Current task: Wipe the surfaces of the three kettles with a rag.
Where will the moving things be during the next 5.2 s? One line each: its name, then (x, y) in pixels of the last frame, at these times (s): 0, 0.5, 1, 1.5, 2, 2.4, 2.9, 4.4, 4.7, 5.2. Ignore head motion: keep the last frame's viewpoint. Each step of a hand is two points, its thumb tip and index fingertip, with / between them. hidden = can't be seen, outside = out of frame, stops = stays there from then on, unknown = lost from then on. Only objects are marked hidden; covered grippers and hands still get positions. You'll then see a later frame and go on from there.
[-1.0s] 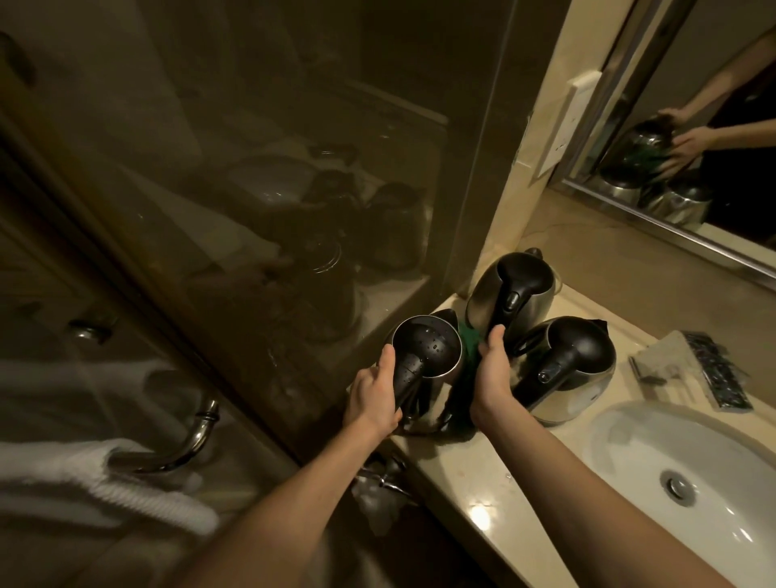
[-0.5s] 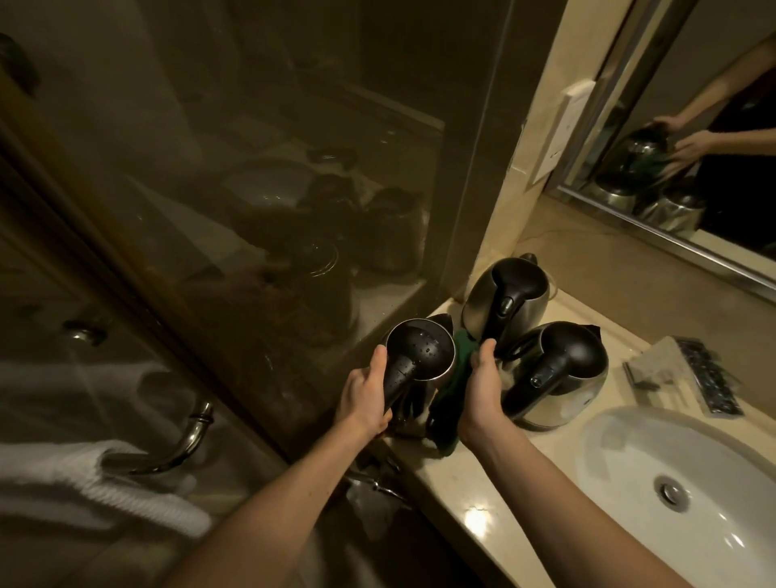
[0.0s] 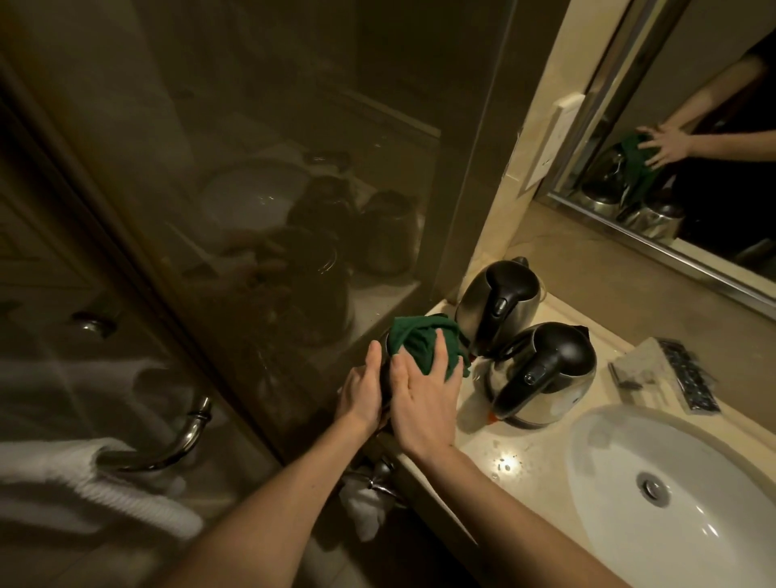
steel kettle with black lid and handle: (409, 370) (411, 369) (417, 371) (418, 370) (418, 372) (421, 382) stops
dark green rag: (427, 342) (445, 346) (450, 383) (452, 388) (451, 395) (466, 369) (466, 368) (459, 358) (456, 351) (457, 349)
left hand: (372, 335)/(386, 359) (374, 337)/(380, 370) (372, 337)/(376, 364) (369, 330)/(370, 351) (368, 317)/(379, 356) (380, 316)/(372, 357) (374, 311)/(371, 351) stops
right hand: (403, 354)/(392, 340) (450, 342)/(442, 333) (476, 351)/(453, 353) (483, 341)/(450, 348) (481, 342)/(445, 355) (499, 316)/(452, 336) (491, 318)/(447, 336) (459, 309)/(433, 336) (458, 297)/(426, 331) (455, 296)/(427, 333)

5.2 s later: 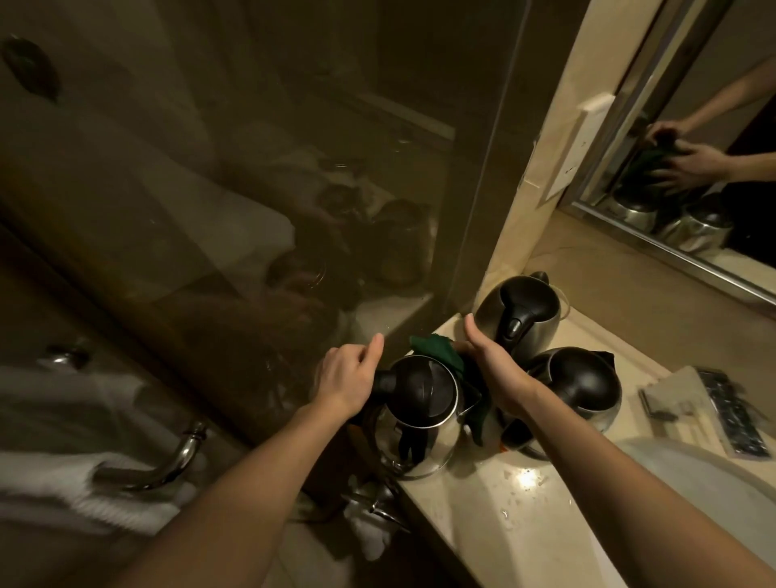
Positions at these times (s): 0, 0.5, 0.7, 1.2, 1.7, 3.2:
steel kettle with black lid and handle: (420, 412) (415, 413) (416, 410) (420, 396) (419, 395) (420, 420)
dark green rag: (463, 376) (461, 446) (460, 437) (451, 412) (462, 386) (498, 536)
left hand: (377, 332)/(366, 377) (377, 330)/(368, 376) (374, 330)/(369, 377) (370, 342)/(366, 365) (367, 342)/(364, 366) (368, 385)/(383, 421)
right hand: (462, 318)/(432, 355) (500, 376)/(454, 385) (506, 382)/(463, 382) (466, 382)/(449, 373) (437, 387)/(436, 370) (564, 494)/(537, 500)

